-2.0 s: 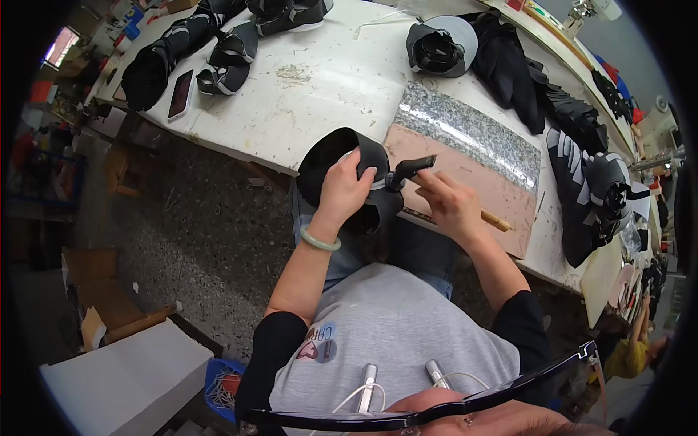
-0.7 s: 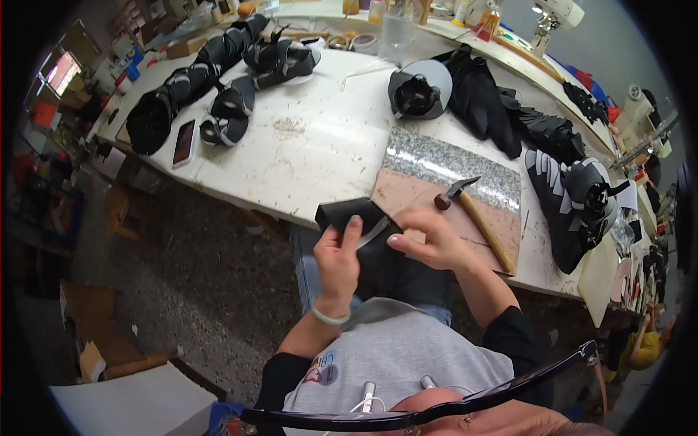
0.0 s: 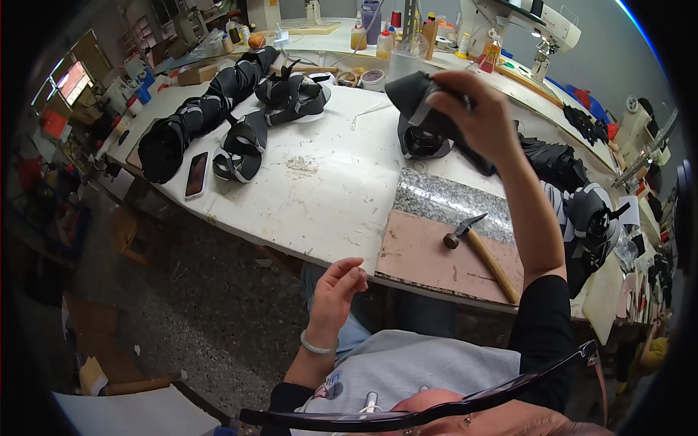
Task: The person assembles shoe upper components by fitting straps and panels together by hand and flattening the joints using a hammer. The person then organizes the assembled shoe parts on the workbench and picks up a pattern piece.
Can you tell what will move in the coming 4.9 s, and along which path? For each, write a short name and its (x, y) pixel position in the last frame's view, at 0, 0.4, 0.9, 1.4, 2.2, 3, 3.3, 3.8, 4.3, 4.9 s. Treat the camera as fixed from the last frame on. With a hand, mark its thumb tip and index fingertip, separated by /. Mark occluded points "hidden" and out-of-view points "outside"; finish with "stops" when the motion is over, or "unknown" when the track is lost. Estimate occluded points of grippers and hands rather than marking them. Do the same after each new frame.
wooden-handled hammer: (481, 252) (481, 252) (481, 252) (478, 243) (505, 247) stops
black and grey shoe upper: (429, 106) (427, 130) (428, 126) (429, 134) stops
black and grey shoe upper: (237, 163) (237, 163) (237, 163) (235, 160) (357, 217) (348, 253) (347, 262) (343, 265) (339, 264) (347, 262)
left hand: (352, 272)/(360, 261) (340, 276)/(345, 270) (331, 247)/(336, 241) (252, 171)/(238, 162) (335, 266)/(313, 243) (362, 263)/(353, 248) (367, 272)/(365, 259) (363, 273)/(359, 264) (343, 263)/(345, 265) (351, 262)/(359, 261)
right hand: (432, 101)/(435, 79) (408, 171)/(411, 166) (412, 163)/(416, 159) (477, 242)/(480, 223) (352, 268)/(344, 243) (380, 273)/(375, 255) (384, 271)/(376, 269) (374, 280)/(372, 274) (373, 281)/(372, 277) (377, 291)/(390, 290)

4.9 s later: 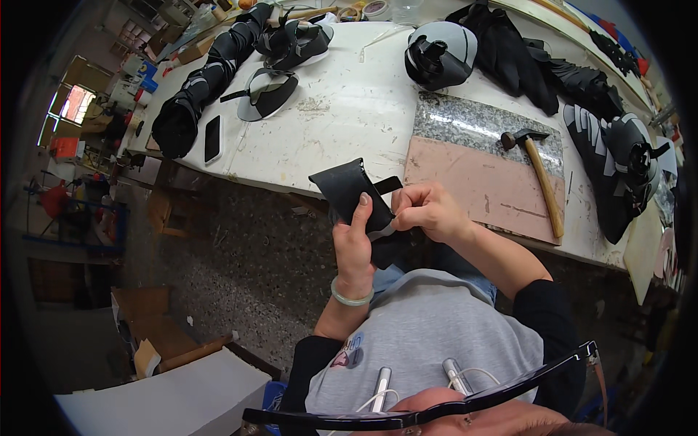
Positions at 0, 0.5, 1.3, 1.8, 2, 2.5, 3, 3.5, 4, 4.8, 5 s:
black and grey shoe upper: (353, 196) (354, 199) (349, 213) (348, 219) (350, 220) (351, 216) (349, 215) (333, 232) (334, 253) (360, 218) (392, 201)
left hand: (362, 197)/(373, 195) (365, 200)/(373, 199) (372, 215)/(356, 197) (368, 213)/(354, 200) (372, 213)/(358, 199) (372, 211)/(361, 199) (373, 210)/(362, 200) (341, 237)/(332, 231) (341, 255)/(332, 237) (380, 216)/(366, 197) (416, 200)/(394, 177)
right hand: (393, 226)/(407, 224) (396, 216)/(394, 218) (399, 207)/(394, 211) (396, 226)/(393, 221) (393, 222)/(395, 225) (394, 216)/(392, 218) (401, 200)/(394, 213) (359, 227)/(360, 231) (351, 242)/(359, 252) (403, 232)/(400, 215) (449, 216)/(447, 198)

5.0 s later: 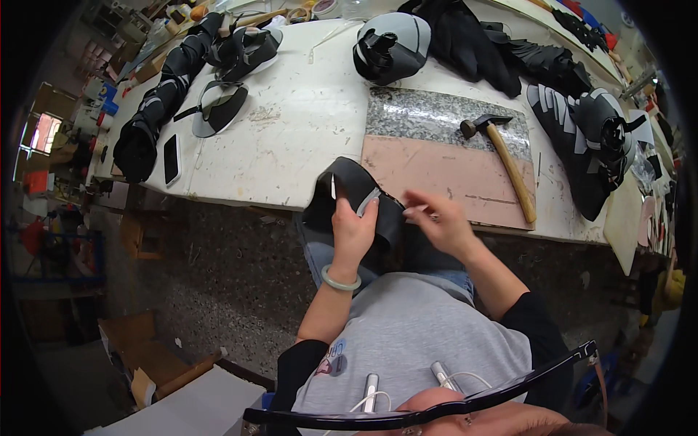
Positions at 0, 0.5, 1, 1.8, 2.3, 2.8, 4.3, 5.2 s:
wooden-handled hammer: (505, 158) (485, 151) (438, 204) (429, 195) (420, 183) (415, 169) (458, 153) (458, 153)
black and grey shoe upper: (351, 205) (351, 199) (349, 200) (348, 199) (350, 198) (347, 196) outside (389, 33)
left hand: (376, 201)/(351, 179) (372, 195)/(354, 188) (369, 194)/(351, 180) (370, 189)/(351, 173) (358, 184)/(348, 187) (358, 179)/(357, 177) (328, 210)/(338, 201) (340, 206)/(343, 199)
right hand: (412, 214)/(408, 196) (470, 154)/(475, 134) (424, 211)/(410, 197) (413, 198)/(404, 186) (402, 183)/(393, 172) (400, 170)/(387, 154) outside (373, 72)/(371, 50)

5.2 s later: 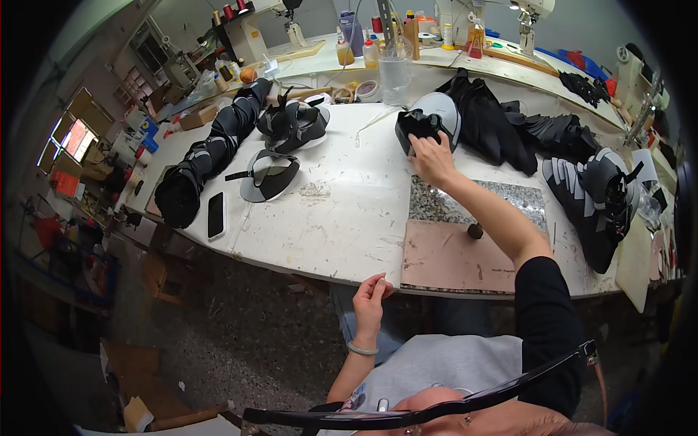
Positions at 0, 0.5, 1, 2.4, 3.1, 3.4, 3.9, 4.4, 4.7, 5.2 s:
wooden-handled hammer: (485, 234) (485, 234) (509, 233) (516, 233) stops
black and grey shoe upper: (269, 175) (269, 175) (275, 186) (347, 169) stops
black and grey shoe upper: hidden hidden hidden (328, 328) (339, 338) (339, 337) (339, 340) (344, 347) (352, 348) (359, 346)
left hand: (381, 282)/(383, 275) (315, 233)/(311, 226) (301, 185)/(298, 173) (274, 367)/(287, 352) (339, 328)/(327, 315) (345, 329)/(324, 311) (354, 341)/(329, 315) (352, 343)/(336, 318) (346, 336)/(347, 327) (367, 332)/(364, 328)
right hand: (413, 160)/(412, 139) (428, 200)/(425, 171) (513, 237)/(514, 222) (328, 335)/(319, 324) (358, 335)/(356, 325) (357, 333)/(354, 327) (360, 338)/(362, 338) (366, 344)/(370, 343) (370, 341)/(376, 338) (376, 341)/(384, 339)

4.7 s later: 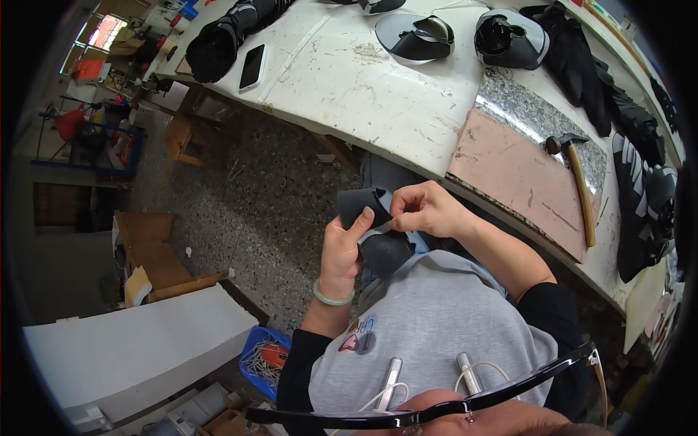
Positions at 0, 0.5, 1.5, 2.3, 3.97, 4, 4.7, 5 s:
wooden-handled hammer: (578, 180) (578, 180) (578, 180) (578, 180) (517, 195) (516, 196) (519, 182) (514, 185)
black and grey shoe upper: (373, 229) (384, 229) (377, 212) (395, 215) (442, 163) (443, 162) (443, 166) (444, 171)
left hand: (371, 213)/(374, 203) (396, 215)/(394, 209) (383, 211)/(380, 203) (396, 218)/(397, 205) (454, 177)/(441, 146) (455, 176)/(442, 146) (445, 168)/(437, 165) (445, 160)/(430, 163)
right hand: (396, 227)/(403, 226) (401, 230)/(411, 230) (402, 208)/(401, 213) (411, 208)/(411, 209) (505, 202)/(497, 184) (505, 201)/(497, 184) (503, 182)/(497, 166) (498, 184)/(490, 163)

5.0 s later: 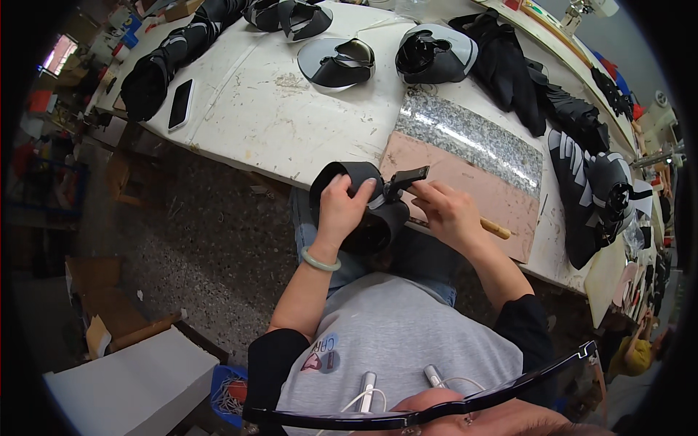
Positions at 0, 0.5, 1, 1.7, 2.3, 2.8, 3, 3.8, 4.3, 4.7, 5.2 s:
wooden-handled hammer: (440, 203) (437, 192) (497, 177) (500, 194) stops
black and grey shoe upper: (336, 62) (336, 62) (336, 62) (336, 62) (336, 62) (336, 62) (336, 62) (310, 194) (306, 225) (304, 238) (313, 247)
black and grey shoe upper: (359, 205) (356, 204) (370, 212) (484, 116) (438, 50) (441, 37) (431, 38) (436, 47) stops
left hand: (368, 186)/(353, 190) (368, 184)/(353, 191) (363, 187)/(365, 202) (338, 197)/(365, 194) (329, 229)/(339, 227) (337, 227)/(348, 224) (326, 227)/(336, 223) (324, 188)/(321, 187) (324, 217)/(315, 200) (323, 226)/(316, 213) (312, 236)/(316, 226)
right hand: (424, 204)/(413, 184) (418, 192)/(409, 171) (487, 183)/(494, 174) (505, 69)/(493, 70) (402, 86)/(393, 77) (422, 71)/(423, 63) (393, 78)/(403, 65) (339, 186)/(340, 177) (342, 214)/(331, 204) (339, 226)/(329, 220) (339, 233)/(339, 227)

